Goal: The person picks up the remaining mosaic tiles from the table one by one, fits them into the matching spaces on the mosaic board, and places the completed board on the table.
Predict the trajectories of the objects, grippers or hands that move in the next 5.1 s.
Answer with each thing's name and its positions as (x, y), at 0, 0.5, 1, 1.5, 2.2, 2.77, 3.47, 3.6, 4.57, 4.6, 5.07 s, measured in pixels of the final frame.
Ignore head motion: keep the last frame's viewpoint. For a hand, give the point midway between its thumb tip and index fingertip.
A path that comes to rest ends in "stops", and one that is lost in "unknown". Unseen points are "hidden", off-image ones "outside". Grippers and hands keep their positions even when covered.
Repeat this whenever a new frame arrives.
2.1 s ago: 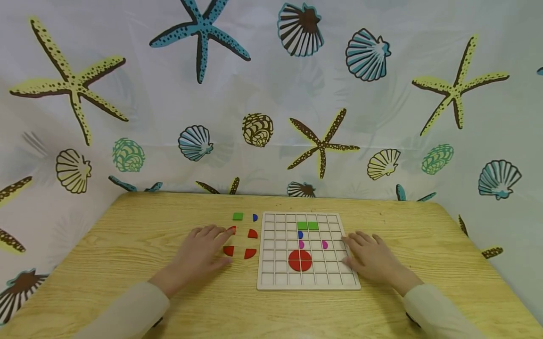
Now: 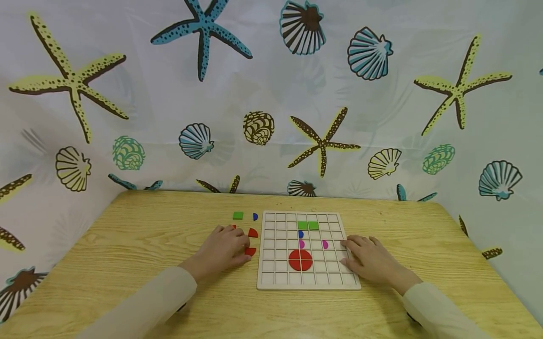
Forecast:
red quarter-circle tile: (250, 251) (256, 246) (274, 245) (293, 253) (313, 262) (327, 264) stops
left hand: (238, 244) (243, 240) (259, 239) (275, 245) (295, 253) (306, 256) stops

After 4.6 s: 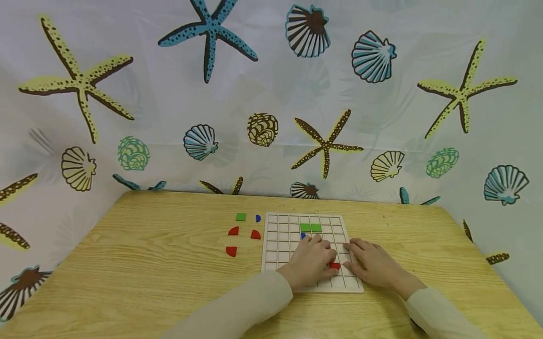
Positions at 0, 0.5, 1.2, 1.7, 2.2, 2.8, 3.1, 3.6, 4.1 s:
left hand: (313, 258) (312, 257) (293, 250) (272, 247) (248, 245) (231, 245) (226, 244) stops

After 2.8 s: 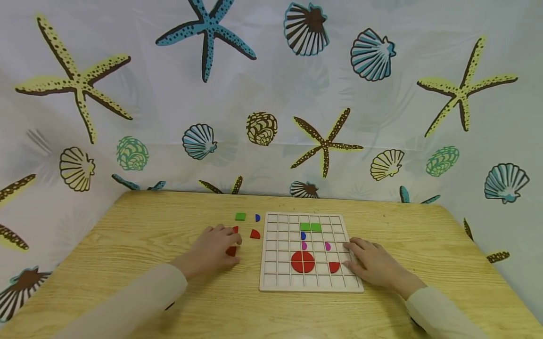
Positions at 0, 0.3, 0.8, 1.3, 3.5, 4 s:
red quarter-circle tile: (232, 250) (232, 250) (231, 250) (230, 250) (296, 265) (310, 266)
left hand: (230, 245) (225, 244) (224, 244) (224, 244) (284, 257) (297, 258)

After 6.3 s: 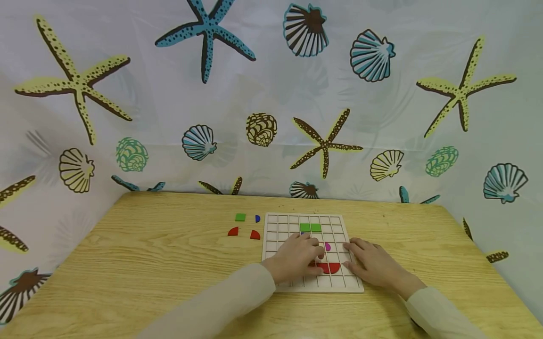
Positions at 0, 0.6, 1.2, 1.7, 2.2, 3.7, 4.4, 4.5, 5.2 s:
red quarter-circle tile: (233, 232) (233, 232) (233, 232) (233, 232) (233, 232) (234, 231) (241, 228) (245, 229) (269, 236)
left hand: (303, 256) (288, 247) (262, 239) (241, 232) (229, 226) (225, 226) (231, 224) (234, 225) (257, 231)

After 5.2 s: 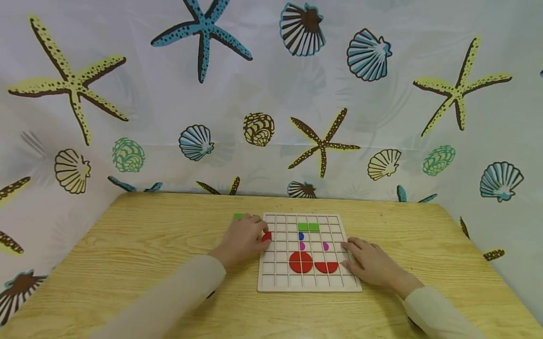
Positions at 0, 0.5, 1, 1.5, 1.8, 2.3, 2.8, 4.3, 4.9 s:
red quarter-circle tile: (266, 236) (289, 243) (305, 248) (315, 252) (319, 255) stops
left hand: (255, 231) (275, 237) (290, 241) (299, 244) (301, 246) (300, 248) (300, 249) (285, 240) (260, 234)

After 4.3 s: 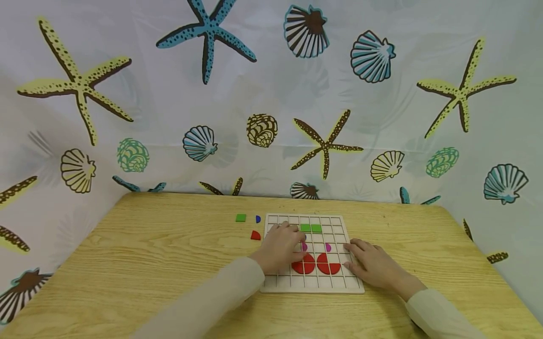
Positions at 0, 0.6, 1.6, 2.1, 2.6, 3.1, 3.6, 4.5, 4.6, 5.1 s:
red quarter-circle tile: (255, 235) hidden (256, 236) (256, 236) (255, 235) (256, 234) (269, 234) (309, 247) (312, 249) (327, 254)
left hand: (288, 240) (263, 234) (245, 228) (244, 229) (244, 230) (245, 228) (257, 229) (293, 240) (296, 241) (308, 244)

